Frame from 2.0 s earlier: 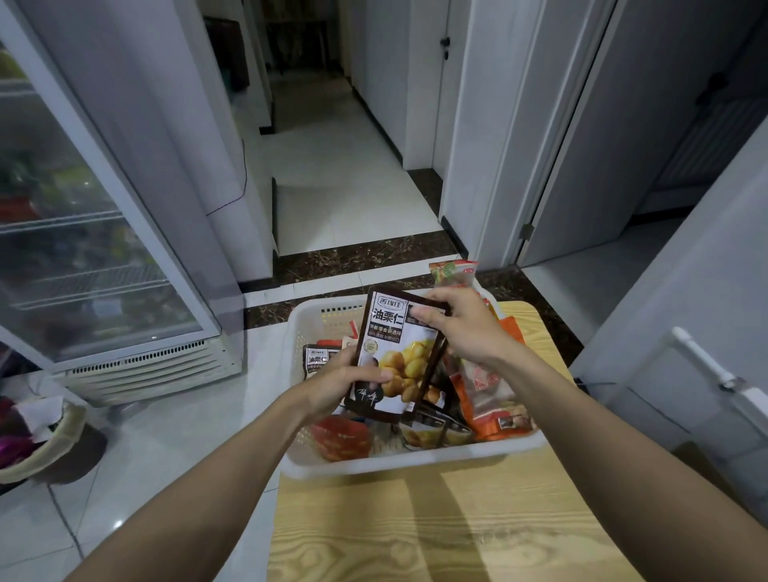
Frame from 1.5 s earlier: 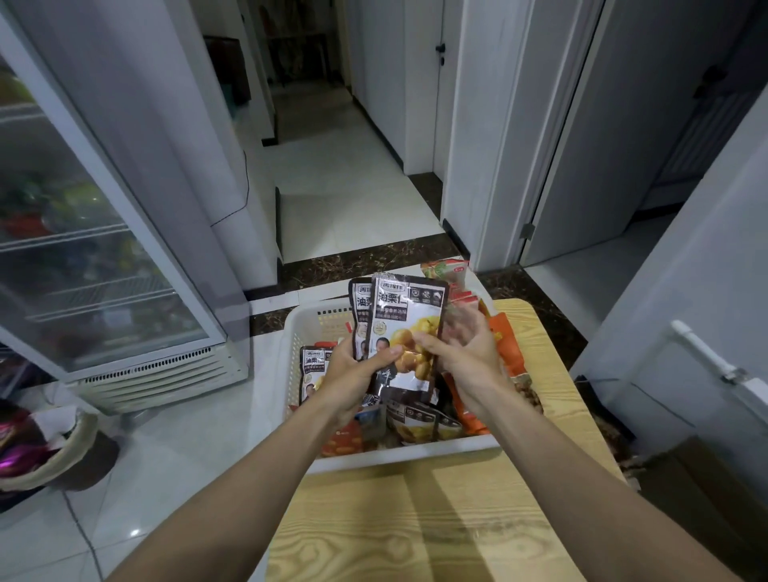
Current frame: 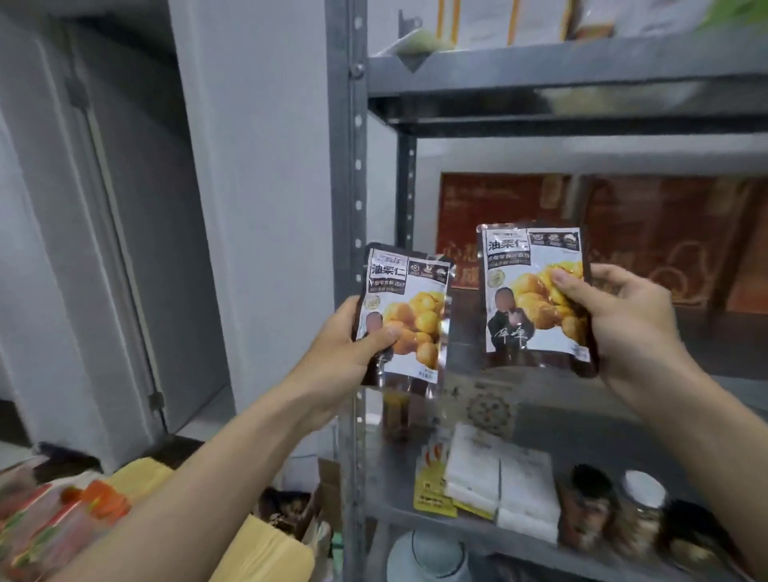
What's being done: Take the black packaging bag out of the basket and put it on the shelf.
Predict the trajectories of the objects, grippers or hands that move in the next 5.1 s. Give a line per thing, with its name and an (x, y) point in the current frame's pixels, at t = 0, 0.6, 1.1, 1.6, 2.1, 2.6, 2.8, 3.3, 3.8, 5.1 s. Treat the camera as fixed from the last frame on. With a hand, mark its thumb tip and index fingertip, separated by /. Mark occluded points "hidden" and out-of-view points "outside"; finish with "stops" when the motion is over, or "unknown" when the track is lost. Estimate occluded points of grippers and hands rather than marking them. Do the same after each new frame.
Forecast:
black chestnut pouch: (406, 319) (463, 303) (461, 305) (435, 301) (449, 304) stops
black chestnut pouch: (535, 298) (577, 300) (507, 310) (468, 309) (486, 311) (500, 314) stops
black chestnut pouch: outside outside outside outside outside outside outside outside outside (26, 539)
left hand: (396, 327)/(397, 308) (462, 291)/(456, 293) (459, 290)/(452, 302) (424, 286)/(439, 295) (446, 290)/(447, 305) (442, 308)/(427, 294) (396, 340)/(376, 320) outside outside outside
right hand: (550, 271)/(553, 272) (585, 281)/(578, 287) (511, 294)/(517, 300) (487, 299)/(489, 301) (488, 292)/(492, 306) (467, 288)/(470, 268) (418, 340)/(420, 300) outside/(54, 540) outside (43, 502)/(31, 501)

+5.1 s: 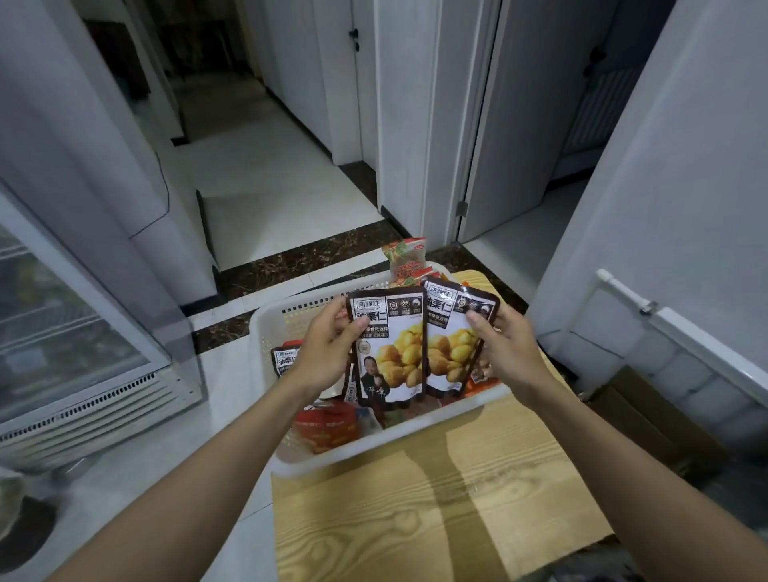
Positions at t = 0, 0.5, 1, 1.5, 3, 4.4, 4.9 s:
black chestnut pouch: (389, 346) (453, 439) outside hidden hidden hidden hidden
black chestnut pouch: (456, 337) (561, 468) outside hidden hidden hidden hidden
left hand: (367, 317)/(373, 300) (433, 381)/(436, 340) outside unknown
right hand: (471, 310)/(461, 302) (606, 409)/(611, 391) outside unknown

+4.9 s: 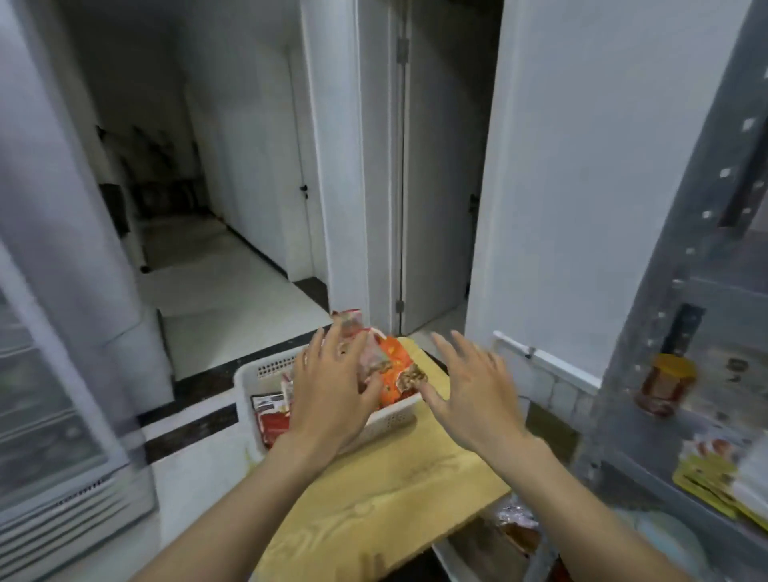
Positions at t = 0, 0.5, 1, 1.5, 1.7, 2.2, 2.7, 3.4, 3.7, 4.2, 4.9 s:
black chestnut pouch: (269, 406) (269, 406) (269, 406) (270, 408) (272, 418) (271, 398) (262, 365) (307, 386) (420, 419) outside outside
black chestnut pouch: (324, 399) (324, 399) (322, 395) (320, 401) (321, 400) (324, 399) (326, 341) (361, 370) (505, 442) outside outside
left hand: (377, 371)/(364, 334) (292, 405)/(288, 372) (287, 394)/(285, 377) (277, 410)/(272, 389) (282, 419)/(272, 396) (273, 401)/(268, 385) (257, 360)/(256, 342) (312, 381)/(311, 342) (429, 410)/(431, 361) outside outside
right hand: (416, 374)/(432, 327) (345, 400)/(354, 374) (328, 399)/(325, 386) (326, 407)/(326, 389) (326, 409)/(329, 394) (333, 406)/(335, 397) (329, 338)/(327, 332) (372, 360)/(376, 350) (502, 436)/(521, 411) outside outside

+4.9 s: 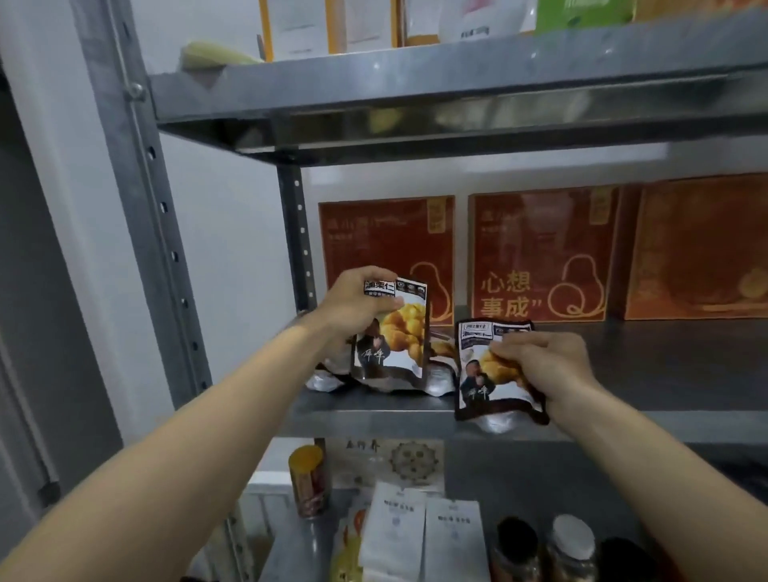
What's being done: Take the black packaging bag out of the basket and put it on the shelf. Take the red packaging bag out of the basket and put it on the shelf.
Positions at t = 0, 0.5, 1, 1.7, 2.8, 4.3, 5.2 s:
black chestnut pouch: (498, 373) (478, 358) (476, 356) (492, 346) stops
left hand: (403, 302)/(398, 280) (410, 309)/(400, 312) (405, 307)/(393, 308) (355, 349)/(337, 301) unknown
right hand: (491, 352)/(499, 349) (473, 333)/(478, 341) (467, 327)/(473, 339) (387, 365)/(388, 300) unknown

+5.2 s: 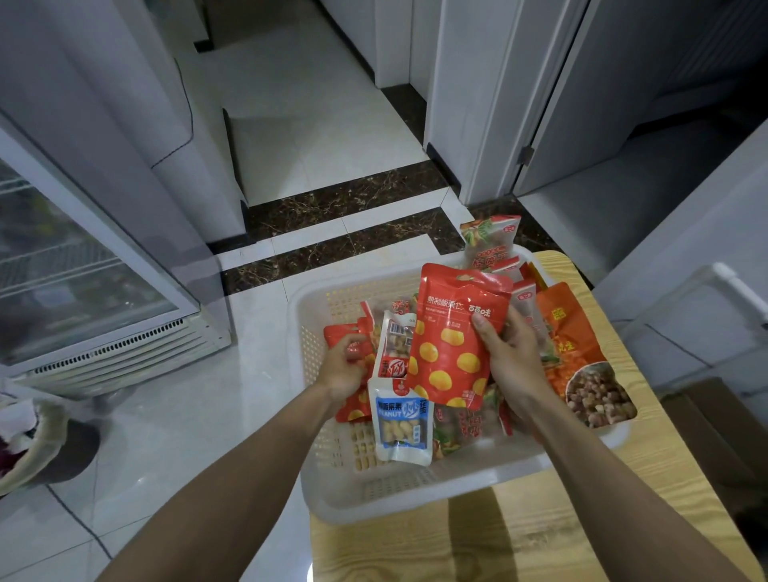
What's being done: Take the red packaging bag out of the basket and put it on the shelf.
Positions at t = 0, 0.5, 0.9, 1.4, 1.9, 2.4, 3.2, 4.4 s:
red pouch with yellow chestnuts: (457, 336) (456, 330) (451, 333) (452, 334) (477, 356) outside hidden hidden
red pouch with yellow chestnuts: (349, 370) (350, 369) (354, 366) (352, 345) (354, 362) outside hidden hidden
left hand: (363, 369)/(374, 343) (365, 356)/(379, 335) (379, 359)/(372, 347) (346, 340)/(348, 321) (355, 367)/(341, 312) outside/(495, 432) unknown
right hand: (477, 309)/(475, 296) (473, 306)/(472, 295) (468, 308)/(467, 300) (470, 307)/(471, 297) (504, 314)/(496, 299) (751, 549)/outside unknown

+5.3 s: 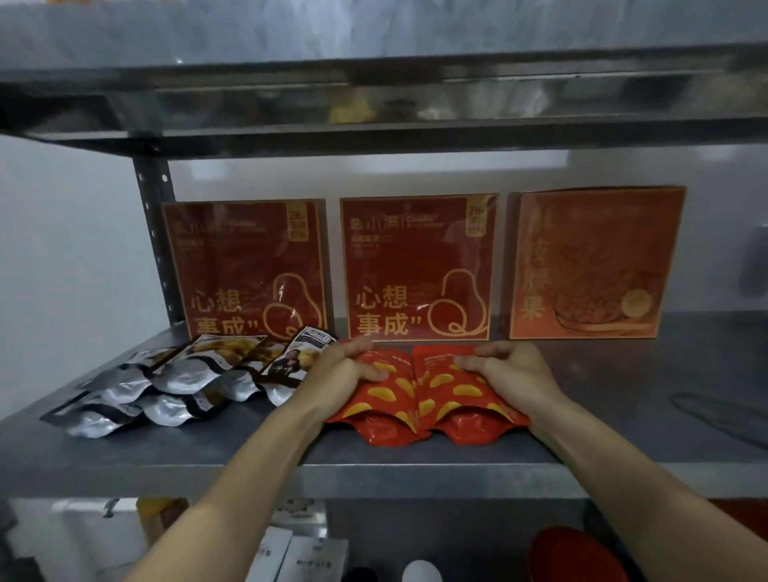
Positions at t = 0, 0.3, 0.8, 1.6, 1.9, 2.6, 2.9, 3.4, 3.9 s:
red pouch with yellow chestnuts: (466, 391) (465, 398) (471, 401) (477, 455) hidden hidden hidden hidden hidden
red pouch with yellow chestnuts: (382, 396) (382, 399) (389, 407) (367, 447) hidden hidden hidden hidden hidden
left hand: (386, 376)/(384, 344) (383, 378)/(383, 349) (396, 364)/(393, 341) outside unknown
right hand: (451, 354)/(469, 352) (449, 360)/(463, 361) (453, 359)/(463, 347) outside/(66, 444) unknown

